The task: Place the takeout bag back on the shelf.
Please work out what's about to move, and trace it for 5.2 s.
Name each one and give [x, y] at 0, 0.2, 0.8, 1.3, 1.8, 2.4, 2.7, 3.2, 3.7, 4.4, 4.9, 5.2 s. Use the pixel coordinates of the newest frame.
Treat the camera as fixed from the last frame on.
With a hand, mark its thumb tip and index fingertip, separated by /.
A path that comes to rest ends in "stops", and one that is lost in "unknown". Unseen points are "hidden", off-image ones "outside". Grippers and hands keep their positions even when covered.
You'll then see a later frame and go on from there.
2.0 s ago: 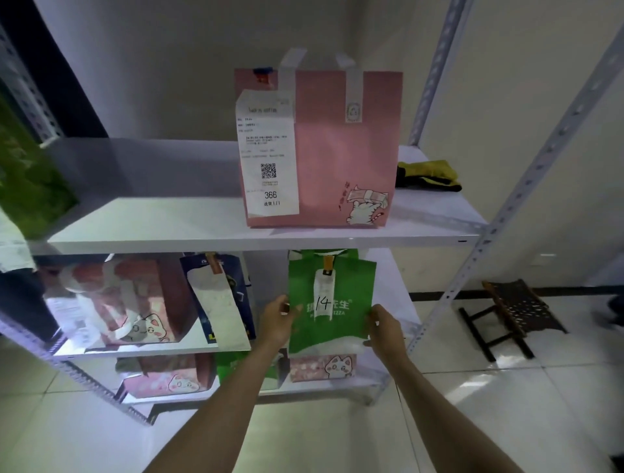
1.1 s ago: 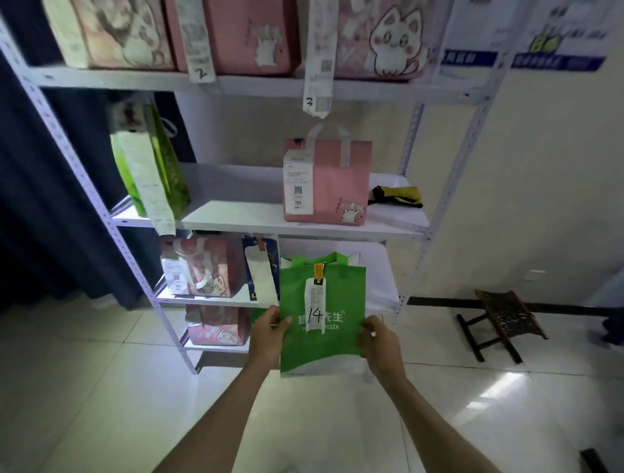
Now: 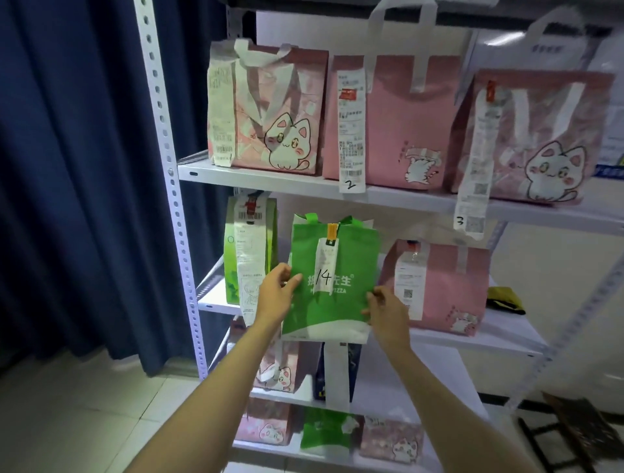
green pizza bag marked 14: [331, 281] [331, 271] [330, 264] stops
narrow light green tea bag with long receipt: [251, 252] [251, 252] [251, 252] [251, 252] [251, 252] [253, 257] [246, 275] [226, 401] [266, 442] [298, 431] [291, 429] [285, 430]
left hand: [299, 276]/[297, 282] [301, 267]/[299, 273] [304, 259]/[303, 263] [287, 275]/[287, 273] [236, 283]/[236, 282] [229, 242]/[231, 242] [211, 262]/[214, 264] [185, 379]/[190, 380] [241, 415]/[244, 421] [292, 406]/[293, 415] [283, 405]/[286, 412] [275, 406]/[278, 416]
right hand: [370, 296]/[367, 296] [366, 290]/[362, 290] [363, 280]/[360, 279] [367, 293]/[364, 288] [289, 304]/[283, 299] [271, 261]/[269, 263] [262, 281]/[259, 283] [238, 406]/[232, 413] [289, 449]/[286, 454] [354, 402]/[352, 400] [355, 375]/[357, 372] [352, 371]/[348, 375]

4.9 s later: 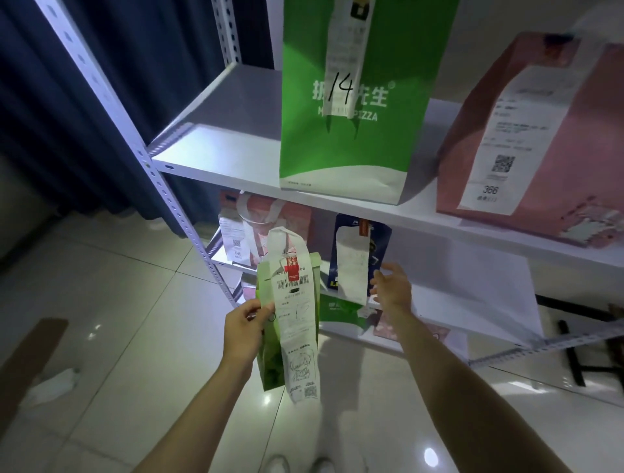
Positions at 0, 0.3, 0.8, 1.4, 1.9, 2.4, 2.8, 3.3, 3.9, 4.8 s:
narrow light green tea bag with long receipt: [290, 320] [281, 323] [223, 343] [16, 391] outside outside [31, 205] [53, 205] [59, 187] [41, 197]
blue paper bag with long receipt: [357, 257] [351, 260] [315, 323] [184, 366] [127, 204] [176, 82] [204, 87] [198, 85] [205, 73] [201, 73]
left hand: [273, 302]/[275, 310] [261, 302]/[264, 313] [205, 315]/[209, 324] [27, 329]/[25, 341] outside outside [5, 156]/[16, 165] [32, 158]/[36, 165] [46, 145]/[45, 154] [12, 148]/[22, 154]
right hand: [378, 272]/[381, 269] [374, 267]/[368, 271] [347, 320]/[340, 330] [228, 359]/[222, 374] [161, 196]/[167, 216] [210, 71]/[206, 88] [234, 62]/[229, 81] [220, 85]/[218, 100] [226, 62]/[228, 83] [214, 109]/[217, 85]

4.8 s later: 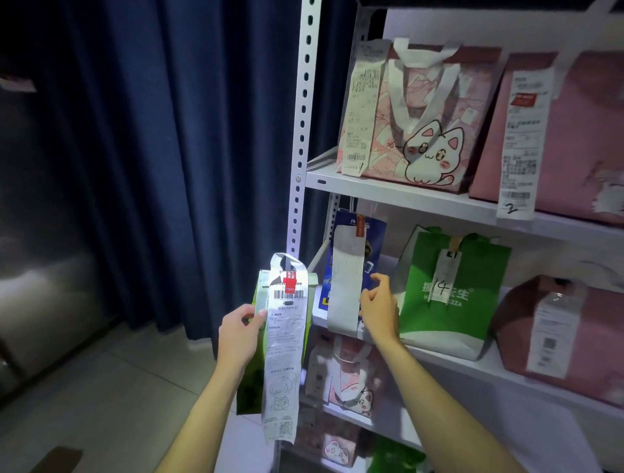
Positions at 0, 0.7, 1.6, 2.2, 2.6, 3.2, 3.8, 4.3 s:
narrow light green tea bag with long receipt: [279, 343] [299, 472] outside [439, 459] [435, 419] [430, 404] [431, 412] [431, 412]
left hand: [265, 311]/[264, 313] [282, 425]/[283, 436] outside [421, 433]/[429, 447] [419, 393]/[426, 403] [413, 384]/[419, 387] [420, 413]/[423, 411] [473, 460]/[469, 461]
right hand: [368, 294]/[370, 280] outside outside [472, 460]/[475, 472] [465, 419]/[465, 423] [453, 406]/[452, 405] [487, 442]/[481, 443] outside

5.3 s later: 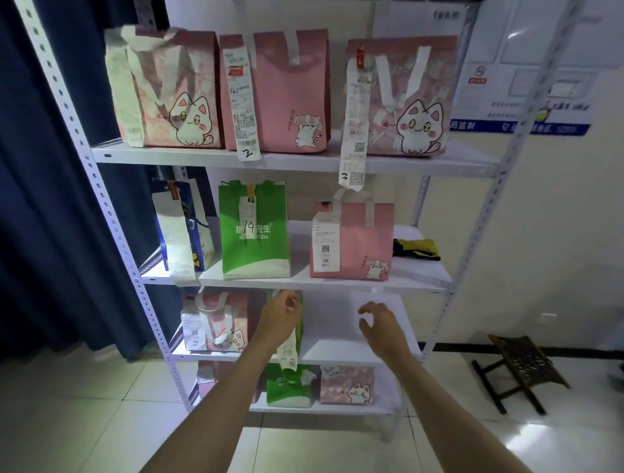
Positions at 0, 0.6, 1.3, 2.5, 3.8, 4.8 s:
plain pink bag with receipt 366: [352, 241] [351, 239] [356, 252] [349, 353] [350, 327] [350, 327]
left hand: [299, 305]/[300, 301] [320, 241]/[321, 235] [320, 249]/[323, 240] [311, 353]/[317, 344] [323, 369]/[331, 363] [329, 403]/[329, 396]
right hand: [363, 319]/[361, 312] [380, 260]/[375, 255] [403, 261]/[394, 255] [390, 359]/[383, 353] [384, 377]/[379, 374] [372, 410]/[371, 401]

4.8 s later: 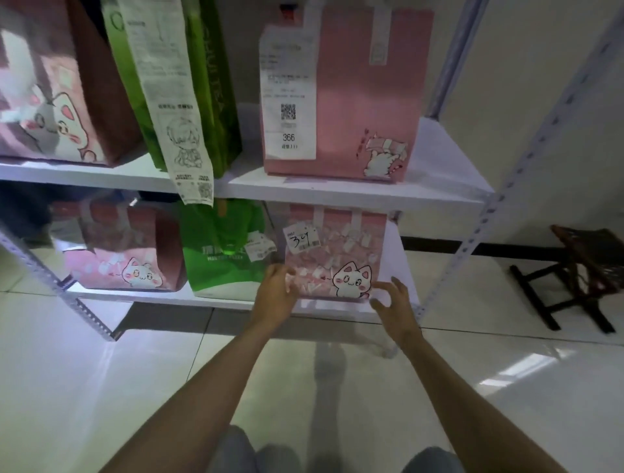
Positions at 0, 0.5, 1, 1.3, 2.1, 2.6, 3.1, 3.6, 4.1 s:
pink patterned cat bag marked 329: [334, 256] [338, 264] [335, 264] [341, 282] [372, 147] hidden hidden outside outside
left hand: [294, 288]/[294, 278] [300, 294]/[303, 280] [301, 282]/[300, 271] [292, 303]/[295, 293] [195, 219]/[217, 196] unknown
right hand: [373, 303]/[373, 291] [362, 285]/[365, 272] [368, 279]/[365, 273] [386, 297]/[376, 294] [507, 239]/[480, 223] unknown

